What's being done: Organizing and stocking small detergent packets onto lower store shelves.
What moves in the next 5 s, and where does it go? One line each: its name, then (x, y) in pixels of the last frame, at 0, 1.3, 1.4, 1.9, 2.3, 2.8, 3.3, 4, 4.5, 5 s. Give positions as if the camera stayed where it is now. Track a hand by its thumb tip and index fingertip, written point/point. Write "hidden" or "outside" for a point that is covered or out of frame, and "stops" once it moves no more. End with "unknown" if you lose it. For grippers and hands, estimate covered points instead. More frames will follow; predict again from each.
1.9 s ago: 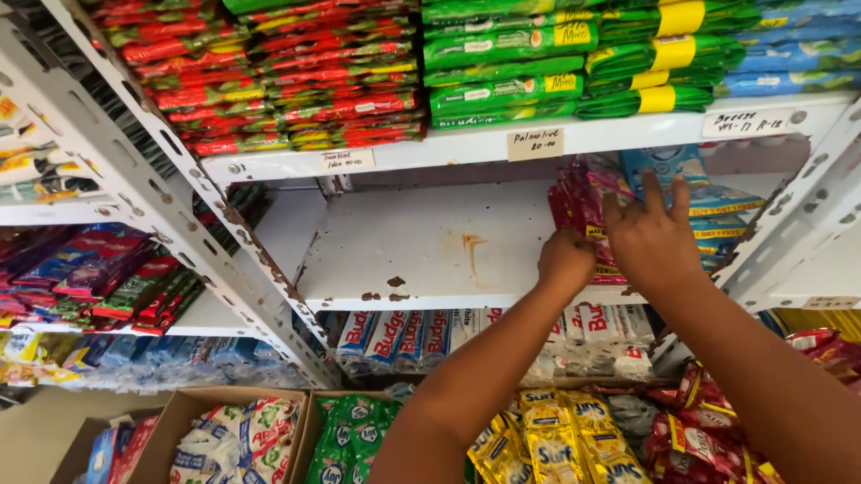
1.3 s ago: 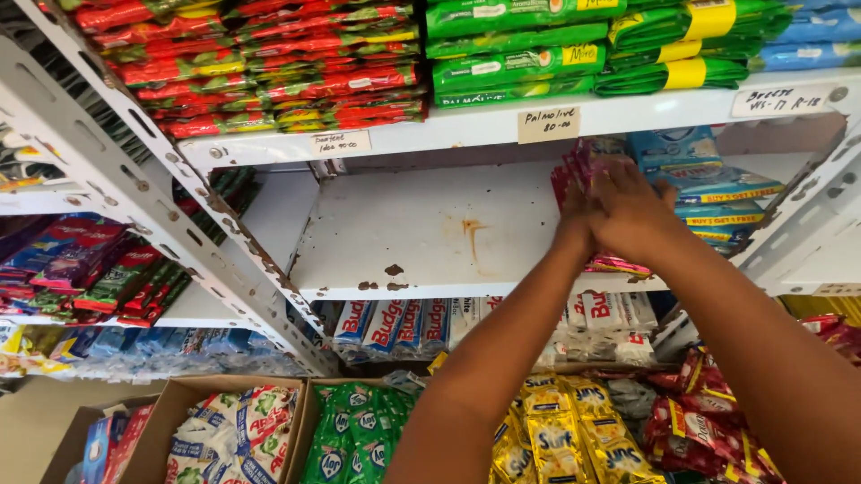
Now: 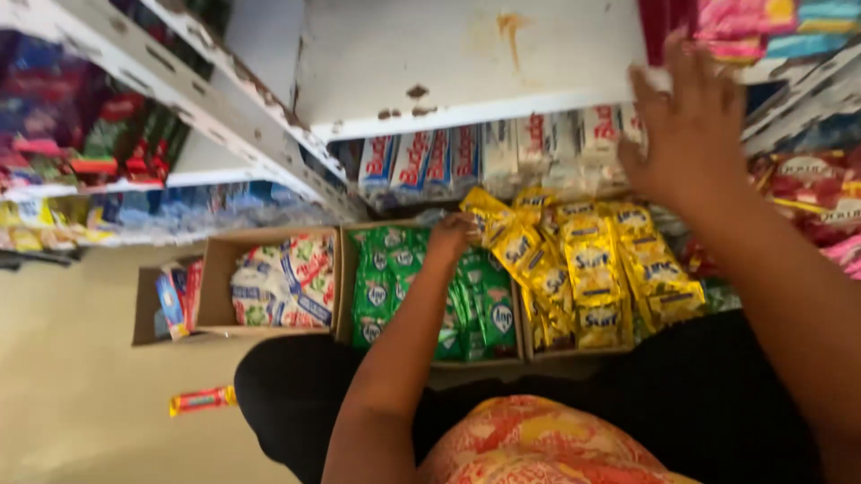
yellow Surf sachet strip: (511, 242) (511, 242) (504, 225) (511, 213) (523, 209) (511, 215) (514, 239) (513, 246) (512, 227) (515, 180)
left hand: (471, 227)/(475, 225) (503, 290)/(505, 280) (502, 290)/(505, 282) (497, 297)/(503, 287) (495, 290)/(503, 283) (504, 294)/(505, 284) (504, 256)/(510, 260) (506, 232)/(499, 213) (478, 205)/(499, 194) (510, 194)/(495, 163)
right hand: (624, 142)/(639, 69) (534, 308)/(517, 268) (530, 302)/(511, 265) (542, 269)/(542, 254) (564, 249)/(563, 239) (540, 273)/(526, 255) (516, 300)/(505, 287) (528, 282)/(533, 247) (541, 230)/(540, 225) (543, 210)/(549, 173)

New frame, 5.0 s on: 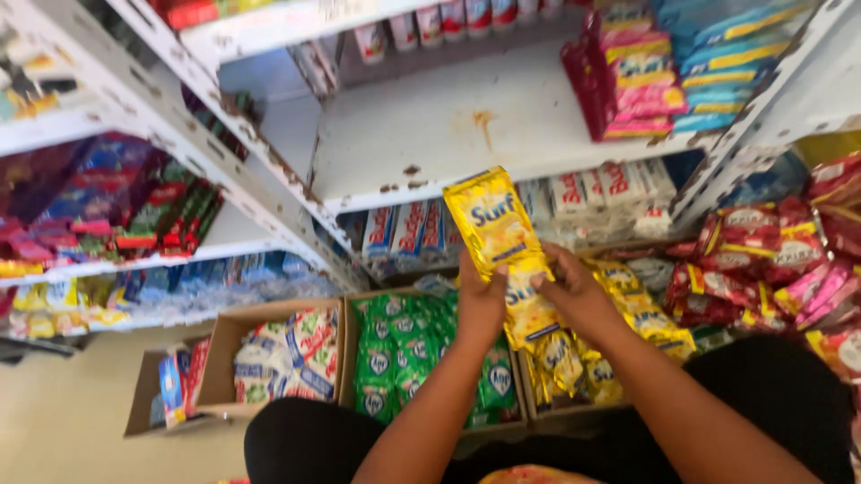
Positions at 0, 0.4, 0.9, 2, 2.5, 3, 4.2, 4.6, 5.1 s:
yellow Surf sachet strip: (507, 253) (527, 110) (545, 104) (544, 155) stops
yellow Surf sachet strip: hidden (516, 317) (516, 317) (482, 299) (513, 295) (501, 294) (472, 369) (475, 364) (466, 354)
left hand: (503, 266)/(488, 241) (516, 118)/(488, 93) (538, 134)/(527, 109) (498, 315)/(500, 314) (512, 326)/(537, 376) (395, 295)/(417, 271) (429, 342)/(424, 332) (401, 334)/(402, 329) (399, 317)/(388, 305)
right hand: (534, 279)/(534, 248) (553, 162)/(555, 148) (558, 150)/(572, 139) (504, 350)/(503, 313) (560, 237)/(553, 219) (611, 253)/(601, 228) (529, 397)/(512, 353) (560, 363)/(575, 362) (566, 373)/(569, 376)

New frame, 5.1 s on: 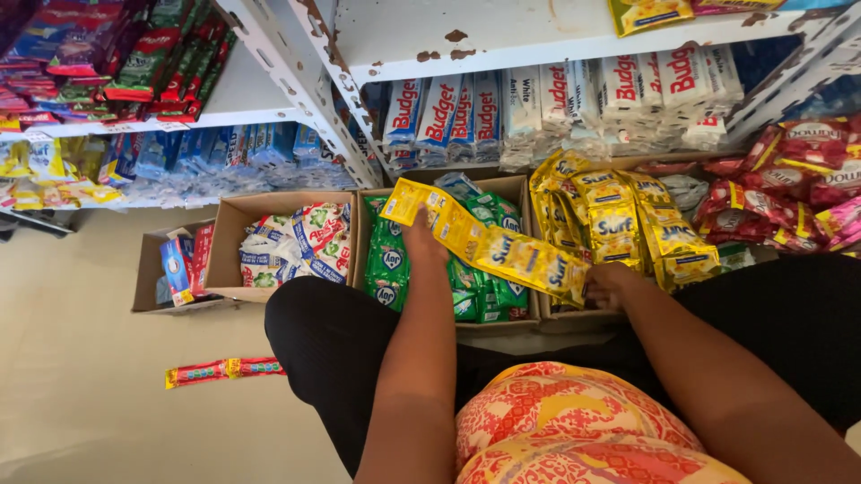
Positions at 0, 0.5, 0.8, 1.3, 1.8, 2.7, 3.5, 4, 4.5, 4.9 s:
yellow Surf sachet strip: (494, 247) (522, 231) (568, 185) (600, 186) (595, 132) outside outside outside stops
yellow Surf sachet strip: hidden hidden hidden hidden hidden hidden hidden (555, 236) (555, 207) (570, 207)
left hand: (426, 207)/(414, 195) (477, 196)/(483, 196) (565, 214)/(569, 187) (565, 178)/(563, 173) (560, 137)/(542, 112) outside outside (579, 107)/(573, 79) (536, 233)/(523, 204) (561, 216)/(554, 203)
right hand: (583, 278)/(586, 281) (569, 220)/(574, 219) (578, 170)/(564, 172) (612, 135)/(602, 142) (620, 158)/(613, 143) (643, 109)/(679, 55) (622, 124)/(634, 85) (591, 212)/(582, 176) (585, 208)/(574, 172) (585, 214)/(576, 175)

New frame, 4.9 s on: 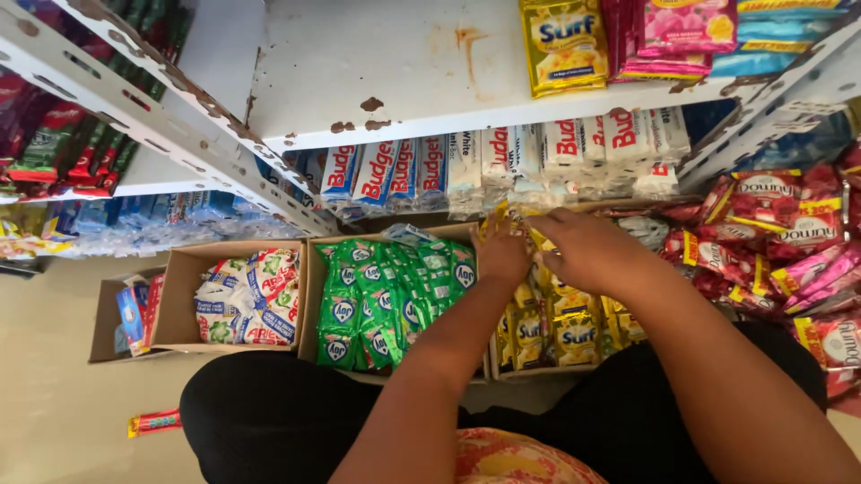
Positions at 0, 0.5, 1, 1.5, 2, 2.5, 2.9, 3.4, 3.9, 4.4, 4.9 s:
yellow Surf sachet strip: (527, 249) (512, 227) (489, 216) (454, 233) (506, 279) (515, 246) (526, 244) (528, 251) (469, 265) (478, 259) (492, 246)
left hand: (530, 246)/(523, 232) (513, 238)/(514, 227) (544, 246)/(485, 179) (485, 230)/(472, 191) (342, 223)/(342, 218) (466, 260)/(456, 231) (515, 266)/(499, 235) (549, 274)/(503, 236) (557, 339)/(551, 295) (534, 285)/(518, 274) (510, 255)/(505, 239)
right hand: (539, 259)/(531, 218) (517, 271)/(518, 190) (510, 256)/(504, 203) (498, 255)/(493, 209) (600, 173)/(594, 163) (577, 188)/(584, 213) (584, 194)/(609, 215) (592, 202)/(621, 224) (495, 257)/(492, 238) (528, 237)/(527, 216) (540, 234)/(540, 207)

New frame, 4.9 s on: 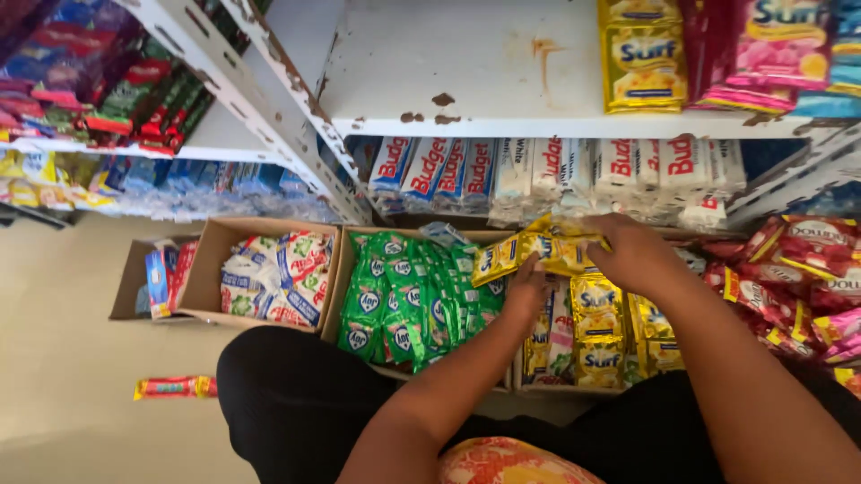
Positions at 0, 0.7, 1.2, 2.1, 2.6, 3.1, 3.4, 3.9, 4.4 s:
yellow Surf sachet strip: (541, 251) (635, 192) outside (660, 24) (654, 19) stops
yellow Surf sachet strip: hidden hidden hidden (547, 275) (547, 275) (543, 240) (566, 213) (537, 202) (507, 267)
left hand: (542, 268)/(537, 252) (546, 195)/(586, 183) outside (625, 28)/outside (537, 186)/(544, 192) (531, 260)/(521, 243) (563, 251)/(548, 218) (525, 213)/(526, 188) (394, 215)/(397, 203)
right hand: (585, 248)/(586, 222) (642, 192)/(635, 170) (633, 116)/(688, 35) (601, 151)/(643, 79) (588, 180)/(598, 140) (558, 247)/(565, 233) (557, 201)/(520, 230) (553, 214)/(554, 209) (610, 194)/(621, 171)

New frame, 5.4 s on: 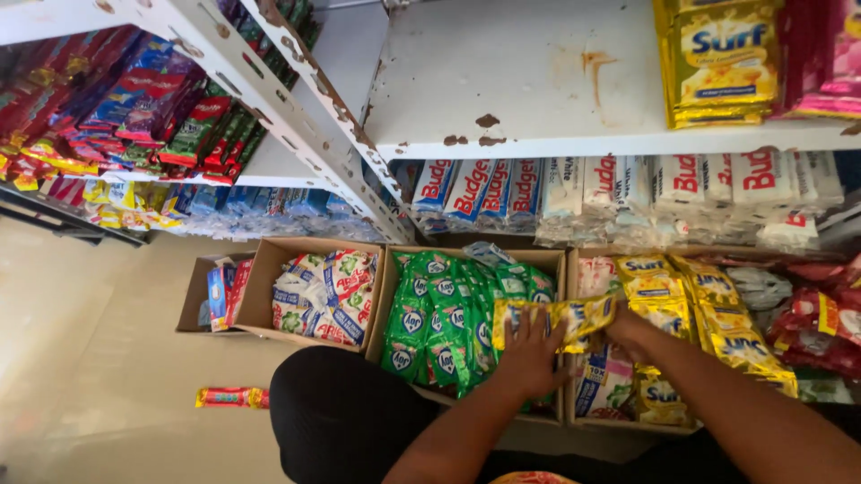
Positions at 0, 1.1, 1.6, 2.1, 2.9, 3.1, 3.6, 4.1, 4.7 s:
yellow Surf sachet strip: (554, 324) (558, 308) (565, 303) (513, 291) (568, 276) (594, 278) (599, 202) (662, 74) (718, 1)
left hand: (578, 373)/(563, 317) (546, 269)/(552, 259) (547, 315)/(534, 257) (426, 267)/(429, 263) (542, 281)/(533, 257) (596, 312)/(572, 250) (543, 150)/(576, 141) (621, 61)/(588, 23) outside
right hand: (591, 319)/(580, 315) (576, 302)/(587, 267) (586, 315)/(598, 275) (621, 321)/(628, 313) (604, 260)/(591, 261) (607, 243)/(591, 252) (611, 251)/(606, 203) (666, 171)/(677, 125) (677, 147)/(722, 92)

